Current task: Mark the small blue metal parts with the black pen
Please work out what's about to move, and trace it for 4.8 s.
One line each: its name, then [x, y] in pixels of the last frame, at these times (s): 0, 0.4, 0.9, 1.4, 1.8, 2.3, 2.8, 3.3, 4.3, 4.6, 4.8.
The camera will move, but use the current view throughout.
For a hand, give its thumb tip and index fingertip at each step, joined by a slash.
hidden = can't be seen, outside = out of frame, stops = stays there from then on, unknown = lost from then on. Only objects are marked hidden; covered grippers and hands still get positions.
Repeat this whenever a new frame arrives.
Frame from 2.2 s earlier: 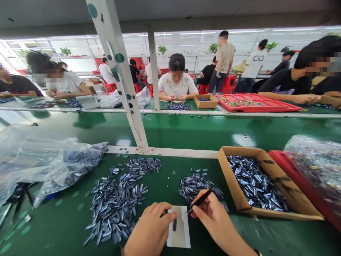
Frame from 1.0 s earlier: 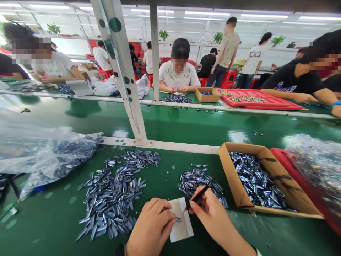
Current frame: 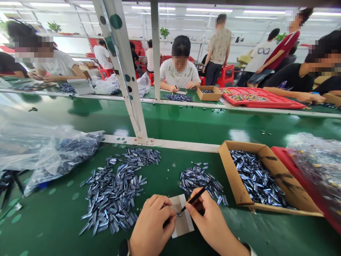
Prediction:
black pen-like tweezers: [193, 199] [193, 199] [193, 200] [196, 199] [223, 186] [214, 183] [201, 195] [202, 192] [192, 198] stops
small white sticker sheet: [181, 215] [181, 216] [181, 216] [181, 216] [172, 218] stops
left hand: [168, 217]/[176, 221] [169, 216]/[177, 218] [170, 217]/[177, 222] [171, 220]/[181, 217] [158, 214]/[170, 208] [150, 201]/[158, 197] [140, 180]/[145, 179] [140, 180]/[144, 181] [167, 220]/[173, 218] [163, 221]/[171, 224] [164, 222]/[173, 226]
right hand: [187, 203]/[188, 201] [187, 205]/[188, 202] [188, 205]/[188, 202] [189, 202]/[190, 201] [209, 188]/[211, 185] [201, 186]/[203, 182] [195, 197]/[194, 196] [194, 196]/[194, 196] [184, 204]/[186, 198] [183, 201]/[187, 200] [182, 201]/[187, 200]

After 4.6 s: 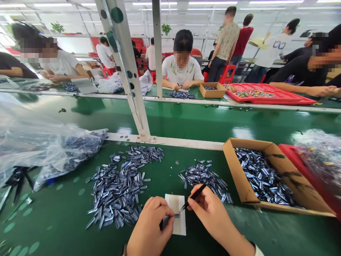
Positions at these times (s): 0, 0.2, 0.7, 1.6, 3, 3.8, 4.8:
black pen-like tweezers: [194, 196] [193, 196] [195, 195] [193, 200] [225, 183] [195, 198] [193, 198]
left hand: [166, 217]/[175, 220] [167, 219]/[177, 222] [167, 220]/[175, 224] [167, 220]/[175, 225] [135, 208]/[143, 202] [167, 218]/[174, 219] [166, 223]/[172, 227]
right hand: [187, 198]/[191, 197] [186, 198]/[190, 197] [188, 197]/[193, 196] [186, 204]/[188, 201] [209, 183]/[212, 180] [187, 202]/[191, 199] [185, 200]/[191, 197]

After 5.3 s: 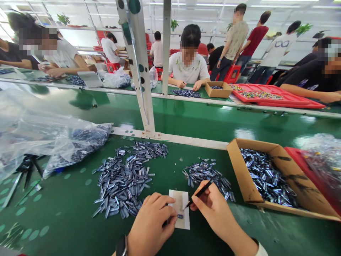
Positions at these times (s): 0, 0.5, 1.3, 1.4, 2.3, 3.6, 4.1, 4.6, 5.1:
black pen-like tweezers: [198, 194] [196, 197] [196, 200] [197, 199] [206, 190] [198, 195] [197, 197] stops
left hand: [170, 216]/[177, 222] [170, 217]/[177, 221] [171, 217]/[178, 222] [171, 217]/[177, 223] [159, 181]/[159, 186] [172, 217]/[179, 222] stops
right hand: [192, 194]/[197, 193] [188, 202]/[193, 199] [189, 205]/[192, 202] [191, 204]/[192, 201] [200, 192]/[203, 189] [191, 197]/[196, 194] [189, 203]/[194, 199] [189, 204]/[194, 200] [191, 205]/[193, 200]

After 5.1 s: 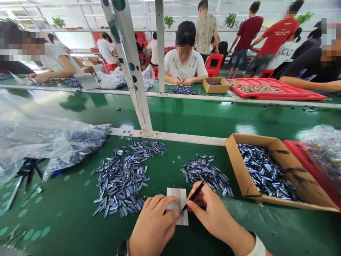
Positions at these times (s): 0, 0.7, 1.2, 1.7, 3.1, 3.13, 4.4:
black pen-like tweezers: [194, 195] [221, 179] [199, 190] [196, 192] [193, 196] [193, 196] [197, 196]
left hand: [169, 216]/[178, 220] [155, 193]/[163, 189] [164, 195]/[167, 200] [168, 216]/[175, 216] [171, 216]/[178, 221] [171, 216]/[178, 221] [171, 217]/[180, 220]
right hand: [188, 202]/[190, 197] [206, 180]/[212, 179] [191, 193]/[196, 188] [189, 196]/[194, 192] [188, 202]/[191, 195] [188, 202]/[191, 195] [189, 200]/[194, 197]

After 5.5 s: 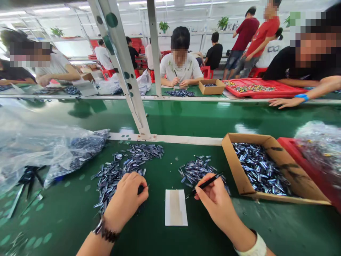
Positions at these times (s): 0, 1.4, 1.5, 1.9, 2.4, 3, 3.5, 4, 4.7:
black pen-like tweezers: [205, 185] [195, 191] [194, 191] [193, 193] [193, 196] [192, 197] [193, 198] [201, 190] [215, 178]
small blue metal part: hidden [180, 219] [180, 219] [180, 218] [180, 219] [180, 219] [181, 218] [183, 210] hidden
left hand: [144, 188]/[145, 191] [170, 219]/[176, 225] [169, 219]/[176, 226] [169, 219]/[176, 226] [169, 220]/[176, 227] [170, 219]/[176, 226] [169, 221]/[179, 225] [168, 216]/[179, 213] [138, 175]/[139, 175]
right hand: [197, 185]/[201, 185] [187, 196]/[192, 193] [187, 196]/[191, 193] [187, 197]/[191, 193] [187, 201]/[191, 196] [187, 203]/[189, 199] [188, 203]/[190, 199] [192, 193]/[195, 192] [203, 180]/[209, 178]

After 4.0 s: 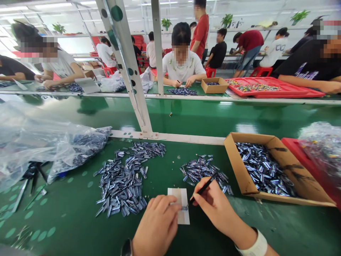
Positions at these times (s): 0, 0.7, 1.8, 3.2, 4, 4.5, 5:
black pen-like tweezers: [204, 188] [217, 177] [196, 194] [194, 194] [193, 197] [192, 198] [196, 197]
small blue metal part: hidden hidden [174, 213] [179, 218] stops
left hand: [170, 213]/[181, 211] [140, 172]/[141, 172] [167, 215]/[174, 216] [169, 218]/[177, 222] [169, 218]/[177, 222] [169, 219]/[177, 225] [171, 221]/[179, 226]
right hand: [195, 191]/[198, 190] [206, 179]/[211, 176] [191, 197]/[194, 194] [188, 195]/[192, 194] [187, 202]/[189, 199] [187, 204]/[188, 201] [189, 204]/[189, 202]

